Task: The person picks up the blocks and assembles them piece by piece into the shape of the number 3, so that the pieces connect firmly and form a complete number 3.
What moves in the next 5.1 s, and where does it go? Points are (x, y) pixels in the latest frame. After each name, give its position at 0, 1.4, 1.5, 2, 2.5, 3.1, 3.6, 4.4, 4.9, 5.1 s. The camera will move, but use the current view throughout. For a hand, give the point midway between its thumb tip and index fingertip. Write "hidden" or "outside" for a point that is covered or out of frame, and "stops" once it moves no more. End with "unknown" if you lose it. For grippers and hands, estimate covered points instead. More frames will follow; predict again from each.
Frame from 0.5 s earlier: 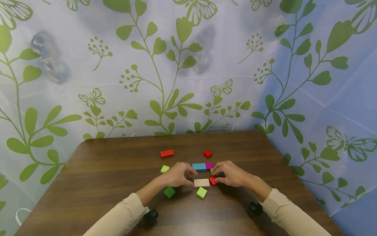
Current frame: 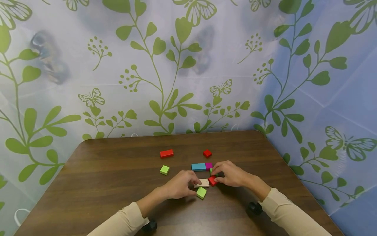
lime green square block: (201, 193) (199, 196) (199, 194) (195, 188) (188, 182) (186, 181) (187, 183) stops
left hand: (202, 191) (202, 198) (202, 197) (198, 190) (191, 183) (189, 182) (189, 184) stops

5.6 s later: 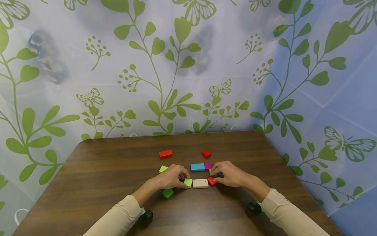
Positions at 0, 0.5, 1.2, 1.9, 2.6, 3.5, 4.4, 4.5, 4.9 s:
left hand: (191, 185) (191, 185) (191, 185) (191, 185) (191, 185) (191, 185) (190, 175) (191, 171) (194, 164)

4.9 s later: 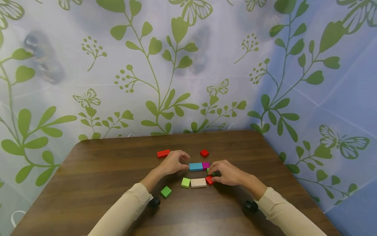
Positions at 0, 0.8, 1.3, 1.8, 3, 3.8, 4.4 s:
right hand: (213, 179) (213, 179) (213, 179) (212, 174) (211, 153) (207, 152) (207, 154)

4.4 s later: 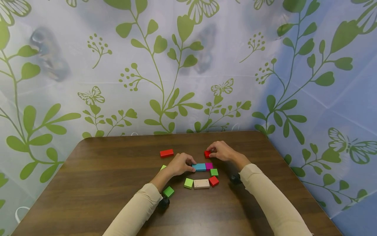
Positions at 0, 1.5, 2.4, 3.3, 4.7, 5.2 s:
left hand: (199, 169) (199, 169) (199, 169) (199, 169) (189, 162) (179, 170)
right hand: (211, 154) (215, 160) (215, 161) (212, 162) stops

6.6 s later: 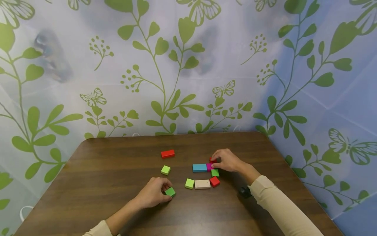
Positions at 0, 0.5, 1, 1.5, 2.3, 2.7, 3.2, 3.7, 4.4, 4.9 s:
green square block: (170, 192) (170, 186) (171, 172) (178, 161) (188, 153) (189, 151) (192, 151) (194, 150) (198, 151) (203, 151)
left hand: (174, 195) (174, 188) (176, 173) (182, 163) (191, 154) (192, 151) (195, 152) (197, 151) (201, 151) (206, 152)

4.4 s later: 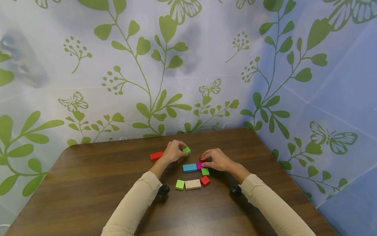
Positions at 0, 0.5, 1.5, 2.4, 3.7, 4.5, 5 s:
green square block: (187, 151) (192, 151) (195, 154) stops
left hand: (190, 151) (195, 152) (199, 154) (200, 154) (196, 152) (176, 145) (163, 146)

